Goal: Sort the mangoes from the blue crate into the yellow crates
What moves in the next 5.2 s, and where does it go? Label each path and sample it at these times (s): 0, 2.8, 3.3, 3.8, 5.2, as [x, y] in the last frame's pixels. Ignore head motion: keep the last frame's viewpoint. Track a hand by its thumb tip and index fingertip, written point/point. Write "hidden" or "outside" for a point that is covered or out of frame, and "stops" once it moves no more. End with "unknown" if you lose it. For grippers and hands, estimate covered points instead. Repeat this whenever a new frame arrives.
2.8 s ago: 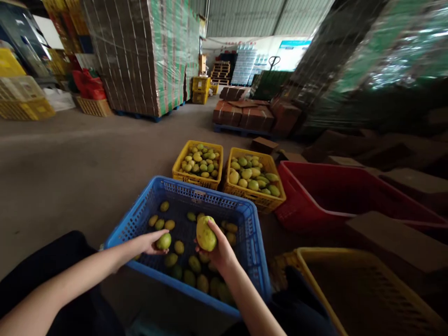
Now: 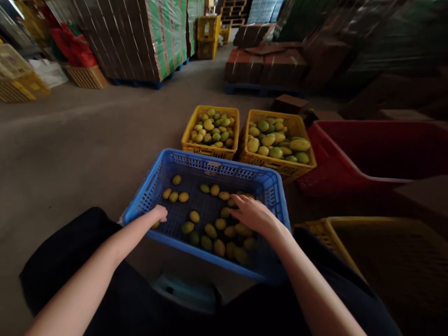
smooth yellow mango: [183, 197] [178, 180] [173, 179] [180, 179] [198, 199]
left hand: [169, 223]/[167, 220] [179, 172]/[183, 176] [176, 168]/[178, 173] [181, 168]/[185, 174] [199, 191]/[205, 192]

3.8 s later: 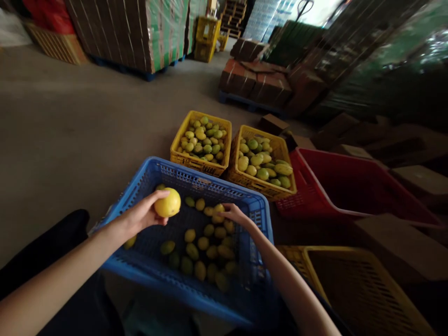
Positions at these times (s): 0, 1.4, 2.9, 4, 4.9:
smooth yellow mango: [167, 203] [191, 251] [200, 230] [188, 231] [169, 219]
round yellow mango: [218, 214] [222, 249] [227, 240] [218, 249] [225, 236]
left hand: [171, 193]/[175, 198] [196, 243]/[199, 228] [189, 231]/[195, 209] [186, 209]/[196, 220] [164, 205]/[171, 202]
right hand: [215, 213]/[218, 212] [217, 253]/[216, 224] [233, 252]/[231, 226] [223, 229]/[214, 239] [228, 223]/[221, 226]

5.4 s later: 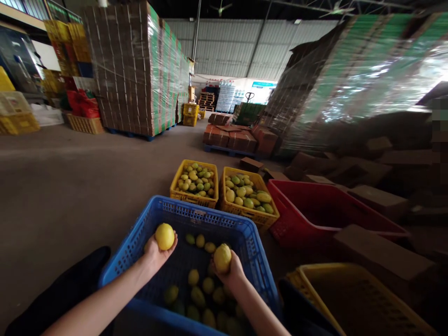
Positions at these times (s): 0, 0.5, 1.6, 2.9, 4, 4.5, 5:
smooth yellow mango: [165, 236] [158, 238] [177, 233] hidden [192, 204] [193, 233] [188, 224]
round yellow mango: [223, 259] [218, 258] [217, 237] [242, 236] [221, 242] [212, 241] [218, 238]
left hand: [163, 232]/[166, 225] [156, 232]/[160, 227] [173, 222]/[181, 217] [173, 239]/[170, 238] [189, 199]/[196, 206] [197, 247]/[194, 224] [182, 223]/[185, 221]
right hand: [224, 248]/[221, 248] [221, 248]/[215, 248] [219, 228]/[217, 222] [239, 227]/[237, 231] [220, 237]/[217, 236] [204, 250]/[210, 230] [225, 236]/[217, 232]

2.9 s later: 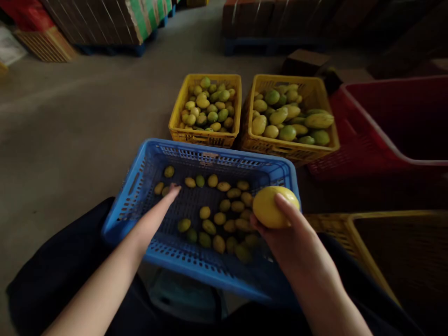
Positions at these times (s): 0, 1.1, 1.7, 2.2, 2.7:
smooth yellow mango: hidden [177, 158] [180, 208] [173, 191] [168, 215]
round yellow mango: [275, 207] [230, 226] [213, 220] [223, 221] [257, 225]
left hand: [182, 185]/[179, 183] [168, 152]/[185, 161] [186, 230]/[181, 194] [161, 194]/[171, 187] [172, 197]/[176, 202]
right hand: [272, 193]/[264, 195] [225, 225]/[223, 210] [198, 233]/[211, 202] [237, 226]/[223, 207] [276, 202]/[254, 208]

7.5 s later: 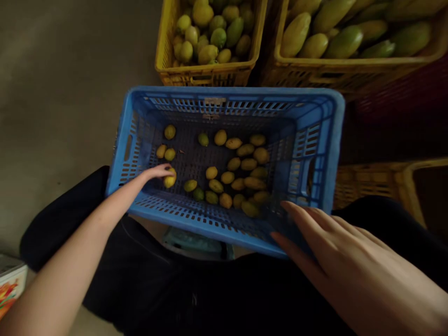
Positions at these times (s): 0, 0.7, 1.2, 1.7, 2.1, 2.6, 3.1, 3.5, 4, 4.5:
bumpy yellow mango: [169, 178] [112, 168] [83, 173] [82, 174] [106, 187] [151, 227] [147, 253] [142, 262] [167, 210] [172, 197]
pale green-yellow mango: [216, 186] [216, 186] [216, 186] [207, 176] [209, 148] [201, 209] [202, 241] [202, 250] [203, 213] [211, 195]
left hand: [174, 175]/[173, 169] [100, 154]/[106, 145] [69, 152]/[79, 145] [67, 155]/[71, 151] [93, 160]/[97, 162] [143, 201]/[169, 211] [136, 239]/[173, 236] [130, 251]/[171, 247] [163, 179]/[179, 193] [168, 177]/[177, 183]
right hand: [285, 242]/[270, 224] [239, 210]/[245, 198] [208, 188]/[213, 187] [204, 180]/[212, 179] [192, 178]/[217, 147] [171, 245]/[191, 203] [172, 263]/[176, 241] [177, 265]/[168, 263] [190, 225]/[196, 196] [211, 187]/[196, 193]

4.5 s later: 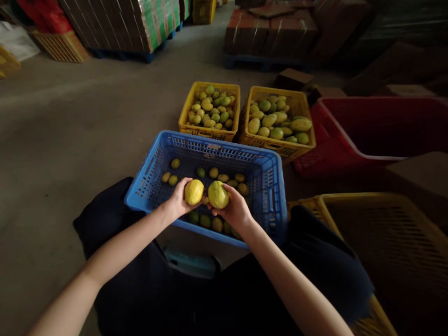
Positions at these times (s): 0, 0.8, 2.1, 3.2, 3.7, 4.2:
bumpy yellow mango: [194, 192] [198, 198] [211, 195] [230, 198] [231, 196] [234, 197]
pale green-yellow mango: [218, 194] [204, 184] [192, 189] [194, 182] [193, 182] [195, 187]
left hand: [192, 179]/[199, 183] [196, 183]/[202, 173] [186, 179]/[196, 177] [192, 166]/[203, 170] [188, 171]/[195, 171] [192, 172]/[201, 175]
right hand: [221, 185]/[212, 187] [187, 209]/[197, 183] [211, 189]/[208, 187] [236, 181]/[220, 186] [239, 180]/[231, 184] [241, 187]/[233, 184]

